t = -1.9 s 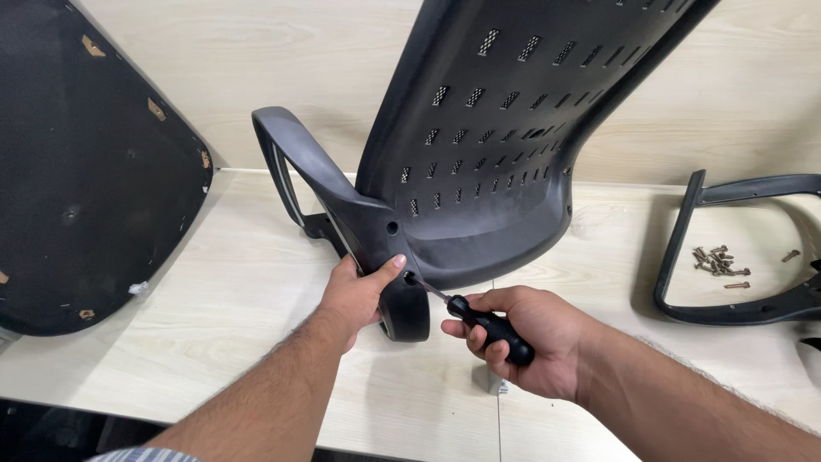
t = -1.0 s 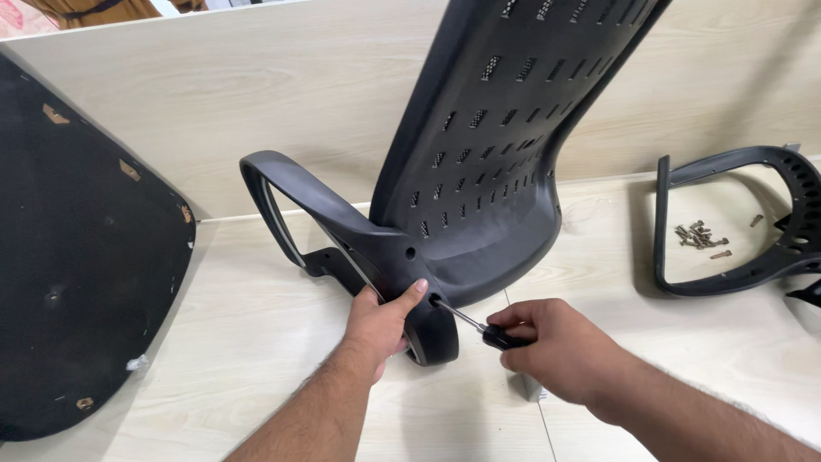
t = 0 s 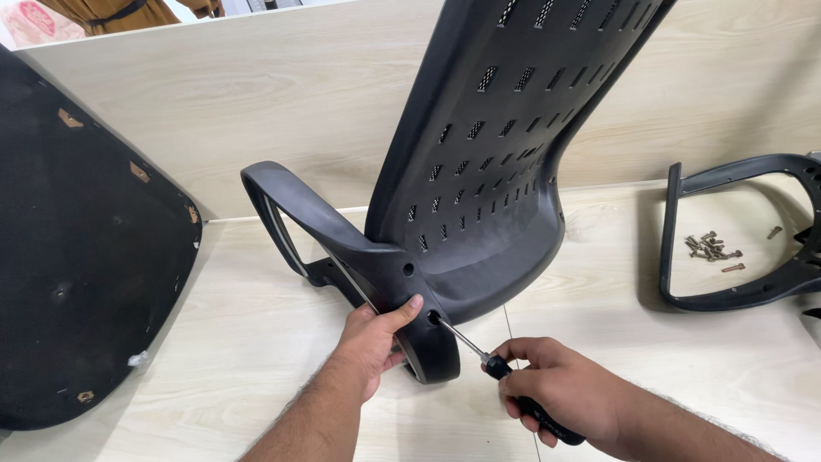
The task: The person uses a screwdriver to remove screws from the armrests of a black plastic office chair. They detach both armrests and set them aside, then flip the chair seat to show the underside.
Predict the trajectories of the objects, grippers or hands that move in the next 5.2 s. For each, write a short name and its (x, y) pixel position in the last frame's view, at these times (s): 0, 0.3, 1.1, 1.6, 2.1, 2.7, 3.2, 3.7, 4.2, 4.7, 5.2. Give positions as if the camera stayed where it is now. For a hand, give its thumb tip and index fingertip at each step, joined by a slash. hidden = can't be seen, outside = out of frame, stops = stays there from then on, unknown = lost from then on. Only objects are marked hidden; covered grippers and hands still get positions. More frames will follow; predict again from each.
black-handled screwdriver: (503, 372) (497, 371) (497, 375) (496, 372) (502, 365) (507, 360) (503, 357) (511, 352) (505, 360) (511, 347) (512, 349)
right hand: (498, 386)/(491, 369) (495, 388)/(487, 369) (493, 371)/(472, 380) (490, 392)/(478, 364) (495, 369)/(480, 350) (521, 355)/(500, 350) (512, 354)/(506, 348) (525, 379)/(502, 356) (535, 347)/(511, 366) (512, 364)/(509, 335) (519, 368)/(513, 353)

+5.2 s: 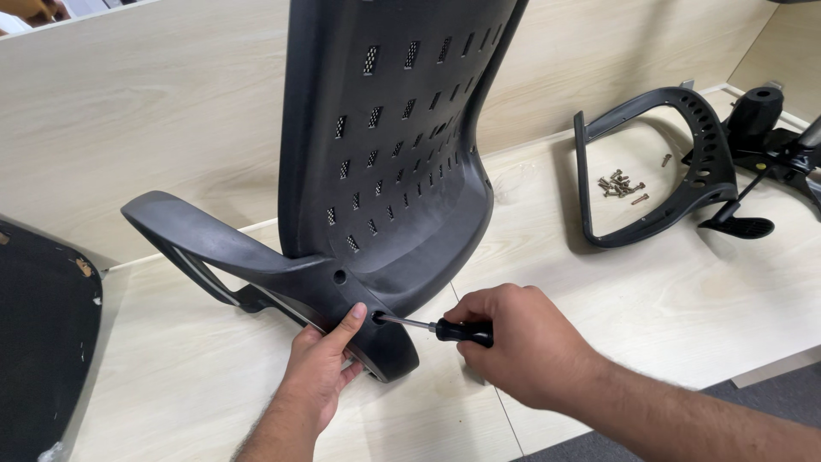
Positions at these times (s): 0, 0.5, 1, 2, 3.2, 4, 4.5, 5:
black-handled screwdriver: (455, 331) (452, 332) (450, 342) (450, 331) (446, 339) (451, 337) (441, 345) (447, 335)
right hand: (464, 349)/(457, 334) (459, 347)/(454, 343) (458, 343)/(459, 348) (460, 339)/(458, 332) (447, 347)/(452, 340) (463, 321)/(456, 342) (442, 346)/(449, 359) (448, 347)/(449, 331)

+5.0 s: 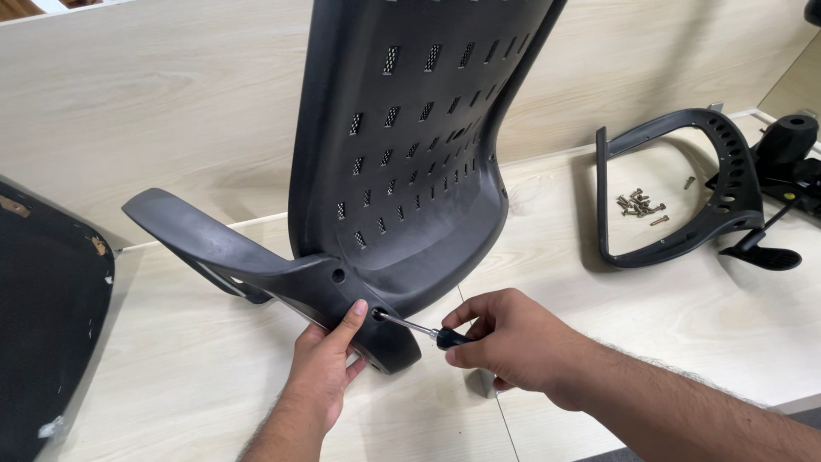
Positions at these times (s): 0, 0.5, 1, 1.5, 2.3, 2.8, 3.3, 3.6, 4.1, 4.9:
black-handled screwdriver: (452, 340) (456, 342) (447, 332) (490, 338) (497, 322) (481, 318) (351, 318) (344, 323) (350, 332) (353, 330)
black plastic loop armrest: (280, 276) (281, 278) (279, 258) (238, 299) (234, 305) (248, 303) (248, 303) (252, 294) (261, 274) (238, 309)
small metal screw: (378, 313) (381, 314) hidden hidden hidden (323, 342) (327, 344) (324, 341) hidden hidden
left hand: (360, 303)/(363, 309) (364, 304)/(358, 310) (357, 287)/(350, 293) (308, 316)/(304, 311) (305, 345)/(307, 331) (304, 345)/(310, 336) (310, 345)/(315, 332) (317, 334)/(317, 324) (325, 319)/(322, 311) (301, 344)/(308, 336)
right hand: (452, 352)/(454, 337) (461, 363)/(454, 347) (455, 335)/(449, 337) (482, 342)/(496, 362) (482, 339)/(491, 348) (458, 338)/(473, 351) (325, 350)/(336, 335) (328, 352)/(340, 336) (340, 346)/(337, 330) (337, 353)/(343, 349)

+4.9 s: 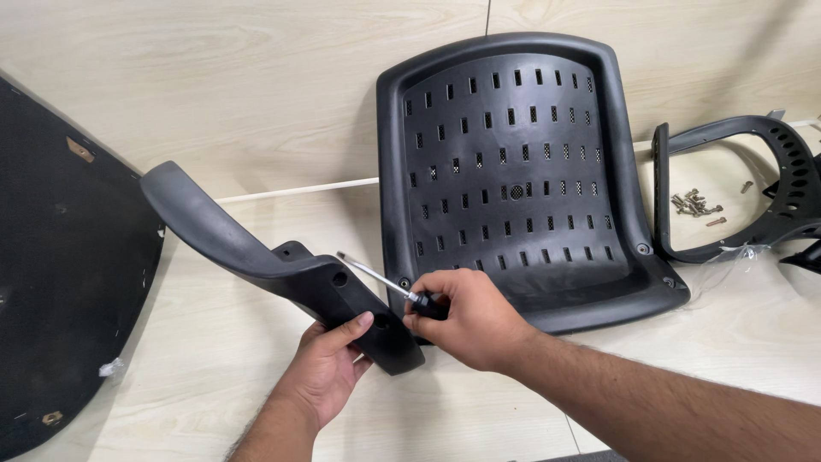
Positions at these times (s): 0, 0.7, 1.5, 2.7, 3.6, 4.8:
black-handled screwdriver: (426, 304) (570, 292) (601, 280) (792, 174) (740, 185) (541, 264)
black plastic loop armrest: (285, 275) (247, 307) (247, 307) (247, 307) (247, 307) (272, 329)
small metal screw: hidden hidden (561, 299) (757, 181) hidden hidden
left hand: (369, 313)/(370, 306) (466, 415)/(444, 441) (550, 309)/(540, 318) (760, 202)/(748, 189) (663, 238)/(657, 231) (353, 330)/(326, 308)
right hand: (410, 324)/(415, 322) (530, 310)/(535, 314) (568, 301)/(566, 305) (756, 194)/(747, 196) (697, 215)/(680, 214) (395, 321)/(392, 303)

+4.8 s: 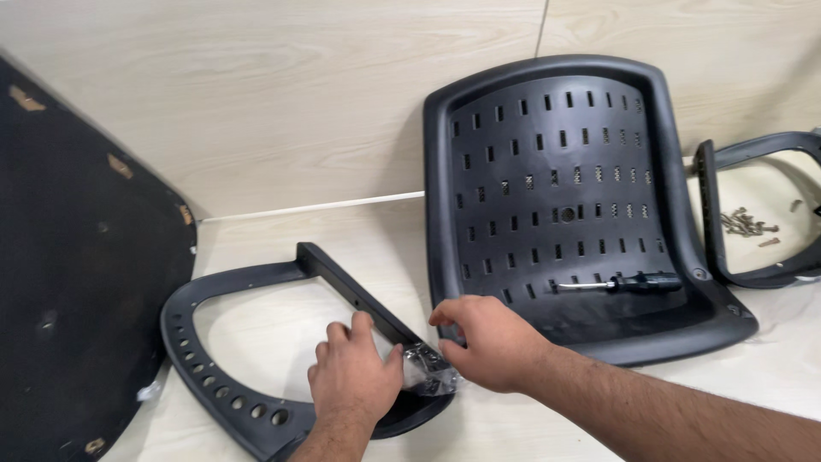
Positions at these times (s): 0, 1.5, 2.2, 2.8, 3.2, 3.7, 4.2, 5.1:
black plastic loop armrest: (295, 353) (372, 325) outside outside outside outside outside outside
clear plastic wrap scrap: (427, 370) (449, 365) hidden hidden hidden hidden hidden hidden
left hand: (397, 356)/(365, 333) (331, 266)/(327, 277) (716, 213)/(673, 206) outside outside outside/(817, 183) outside/(803, 180) (820, 220)/(799, 214)
right hand: (448, 347)/(440, 327) (434, 298)/(432, 307) outside outside outside outside outside (820, 189)/(801, 194)

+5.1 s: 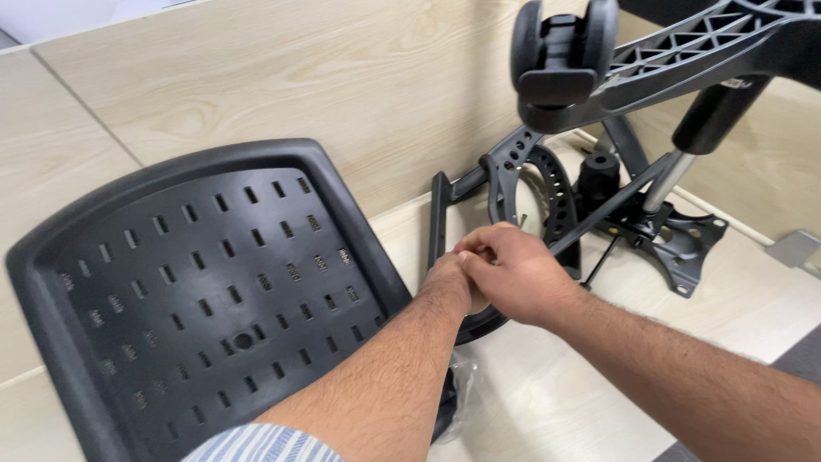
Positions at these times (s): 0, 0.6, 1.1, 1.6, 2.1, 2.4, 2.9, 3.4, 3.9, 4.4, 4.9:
black-handled screwdriver: (342, 374) (342, 374) (335, 381) (464, 313) (491, 355) (506, 343) (460, 369) (462, 368) outside outside outside
black plastic loop armrest: (564, 199) (485, 221) stops
black slotted chair backrest: (231, 327) (231, 327) (218, 339) (247, 332) (256, 328) (250, 324) (239, 332) (241, 330) (237, 332) (232, 333) (231, 326)
clear plastic wrap scrap: (462, 391) (462, 391) (462, 391) (462, 391) (484, 401) (477, 393) (399, 391) (397, 393) (379, 407) stops
left hand: (502, 269)/(498, 257) outside/(224, 419) outside outside outside outside outside outside outside outside outside
right hand: (464, 257)/(466, 255) (370, 419)/(370, 356) (347, 399)/(356, 369) (447, 325)/(468, 350) (510, 408)/(508, 381) (502, 386)/(498, 386) (430, 397)/(434, 400) (426, 400)/(447, 408) outside outside outside/(283, 457)

